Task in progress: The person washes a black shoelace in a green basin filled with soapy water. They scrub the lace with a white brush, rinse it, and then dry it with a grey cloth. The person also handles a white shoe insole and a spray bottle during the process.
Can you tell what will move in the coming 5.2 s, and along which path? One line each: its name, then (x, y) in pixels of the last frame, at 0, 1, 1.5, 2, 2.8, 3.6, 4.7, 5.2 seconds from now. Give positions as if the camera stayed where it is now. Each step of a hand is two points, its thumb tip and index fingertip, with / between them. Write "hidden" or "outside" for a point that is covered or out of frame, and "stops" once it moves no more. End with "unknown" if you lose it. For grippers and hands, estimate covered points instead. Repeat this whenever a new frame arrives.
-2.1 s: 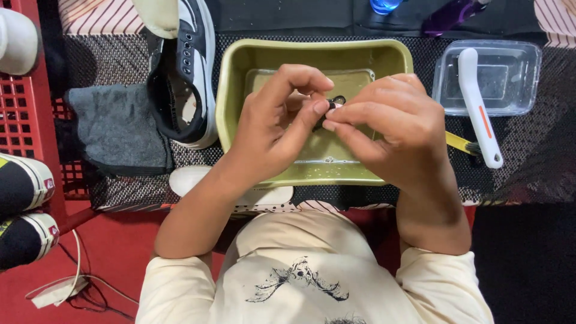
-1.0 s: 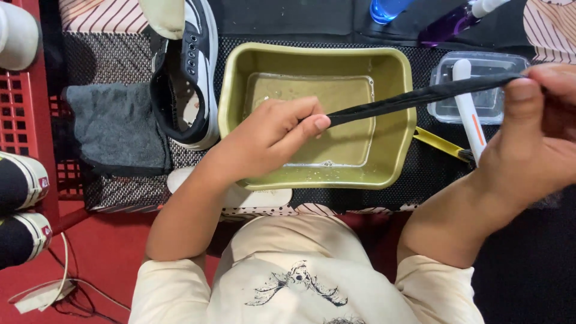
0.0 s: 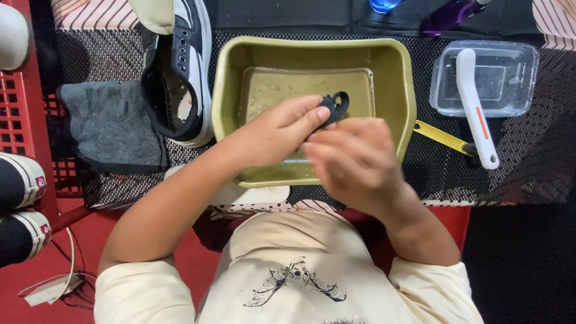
black shoelace: (333, 108) (314, 138) (347, 120) (333, 129) (302, 140) (312, 161) (293, 127) (294, 128)
blue spray bottle: (383, 5) (383, 5) (383, 5) (383, 5) (383, 5) (383, 5) hidden (443, 119)
left hand: (322, 111)/(329, 132) (300, 147)/(300, 110) (324, 128)/(336, 146) (316, 111)/(313, 119) (286, 102)/(334, 89) (299, 104)/(351, 100) (278, 107)/(309, 86) (276, 106)/(308, 85)
right hand: (312, 147)/(308, 141) (341, 146)/(348, 152) (368, 125)/(377, 121) (355, 125)/(377, 142) (326, 103)/(356, 114) (311, 121)/(345, 126) unknown

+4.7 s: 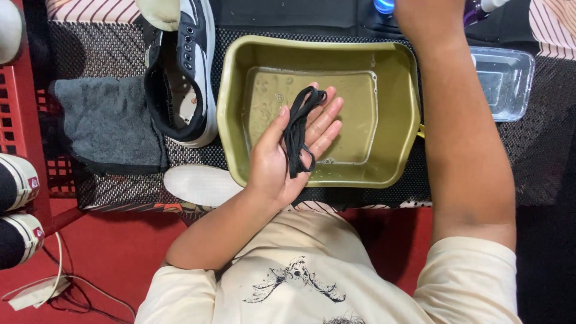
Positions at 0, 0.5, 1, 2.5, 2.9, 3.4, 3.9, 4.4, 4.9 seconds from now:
blue spray bottle: hidden (453, 123) (373, 188) (385, 14) stops
white scrub brush: (478, 115) (478, 115) (478, 115) (478, 115) (472, 100) (484, 107) (480, 113) (485, 116) (497, 122)
left hand: (286, 108)/(316, 87) (284, 107)/(316, 86) (298, 108)/(328, 85) (282, 107)/(312, 84) (278, 103)/(313, 84) (279, 102)/(320, 86) (278, 102)/(318, 86) (282, 104)/(316, 86) (284, 106)/(316, 86)

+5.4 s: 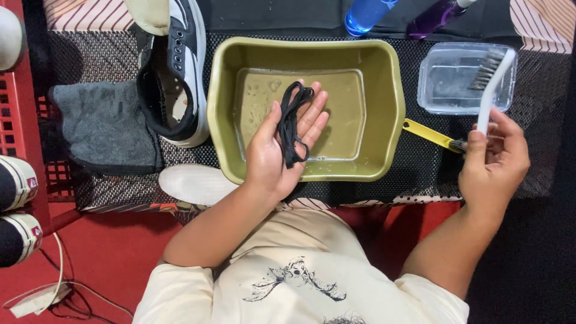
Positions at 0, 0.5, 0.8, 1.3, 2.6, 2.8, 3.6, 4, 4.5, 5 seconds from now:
black shoelace: (292, 122) (296, 133) (295, 129) (299, 124) (301, 126) (291, 113) (300, 116) (280, 106) (286, 104) (283, 101)
white scrub brush: (486, 103) (333, 131) (332, 136) (358, 131) (331, 137) (328, 138) (341, 116) (321, 136) stops
left hand: (276, 103)/(301, 85) (283, 104)/(305, 81) (281, 103)/(312, 84) (283, 106)/(317, 89) (284, 107)/(307, 90) (272, 95)/(295, 79) (288, 85)/(310, 69) (257, 69)/(282, 71) (265, 78)/(291, 69) (264, 75)/(285, 77)
right hand: (477, 130)/(491, 111) (350, 154)/(340, 130) (351, 156)/(341, 136) (374, 158)/(367, 134) (348, 157)/(337, 135) (346, 161)/(336, 139) (355, 144)/(347, 118) (339, 160)/(329, 132) stops

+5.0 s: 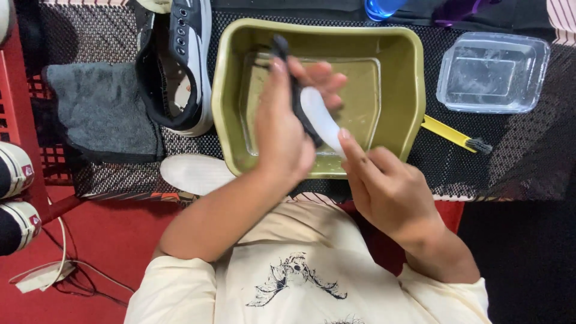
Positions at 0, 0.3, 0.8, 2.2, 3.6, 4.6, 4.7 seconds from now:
black shoelace: (295, 95) (277, 85) (281, 88) (277, 77) (291, 88) (288, 90) (300, 95)
white scrub brush: (333, 136) (331, 137) (334, 140) (327, 130) (331, 130) (331, 135) (347, 138)
left hand: (277, 65)/(299, 68) (259, 56)/(277, 60) (269, 65)/(287, 64) (260, 57)/(290, 61) (278, 59)/(318, 47) (274, 57)/(299, 69) (267, 55)/(289, 87)
right hand: (352, 162)/(343, 135) (349, 164)/(341, 136) (354, 166)/(344, 138) (347, 159)/(342, 130) (350, 159)/(344, 130) (350, 160)/(341, 133) (366, 163)/(358, 134)

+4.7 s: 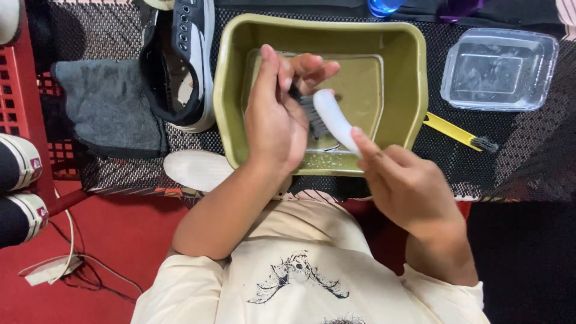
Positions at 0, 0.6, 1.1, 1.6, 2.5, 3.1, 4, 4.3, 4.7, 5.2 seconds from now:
black shoelace: (297, 92) (329, 138) (330, 125) (329, 140) (328, 110) (331, 92) (323, 90) (327, 87) (328, 87) (324, 83)
white scrub brush: (346, 135) (343, 115) (398, 120) (402, 115) (338, 132) (341, 116) (357, 102) (350, 113) (348, 120) (341, 108)
left hand: (265, 52)/(286, 84) (278, 62)/(317, 36) (333, 76)/(344, 98) (324, 124)/(325, 126) (288, 126)/(289, 129) (302, 111)/(302, 110) (282, 124)/(290, 125) (286, 118)/(291, 121) (283, 117)/(289, 123) (281, 123)/(287, 123)
right hand: (364, 160)/(356, 131) (358, 150)/(356, 118) (410, 152)/(412, 119) (416, 147)/(417, 113) (368, 158)/(339, 125) (357, 141)/(347, 111) (386, 132)/(356, 96) (379, 142)/(349, 107) (378, 150)/(348, 116) (371, 137)/(344, 103)

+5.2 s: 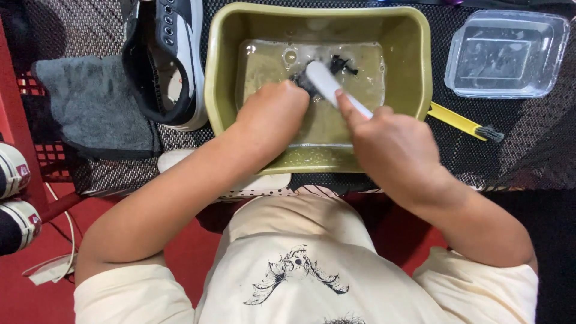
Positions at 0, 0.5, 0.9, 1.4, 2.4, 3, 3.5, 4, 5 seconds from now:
white scrub brush: (343, 99) (350, 105) (345, 112) (342, 99) (363, 99) (346, 100) (338, 109) (330, 110) (329, 97)
left hand: (281, 116)/(286, 116) (279, 113)/(284, 114) (282, 107)/(287, 112) (297, 118)/(294, 114) (284, 113)/(289, 115) (281, 105)/(284, 109) (272, 108)/(279, 113) (264, 103)/(275, 108) (275, 110)/(277, 113)
right hand: (375, 129)/(346, 94) (383, 131)/(352, 98) (378, 142)/(344, 106) (372, 126)/(342, 94) (392, 134)/(357, 97) (363, 137)/(346, 100) (352, 139)/(339, 102) (350, 139)/(335, 102) (362, 125)/(331, 92)

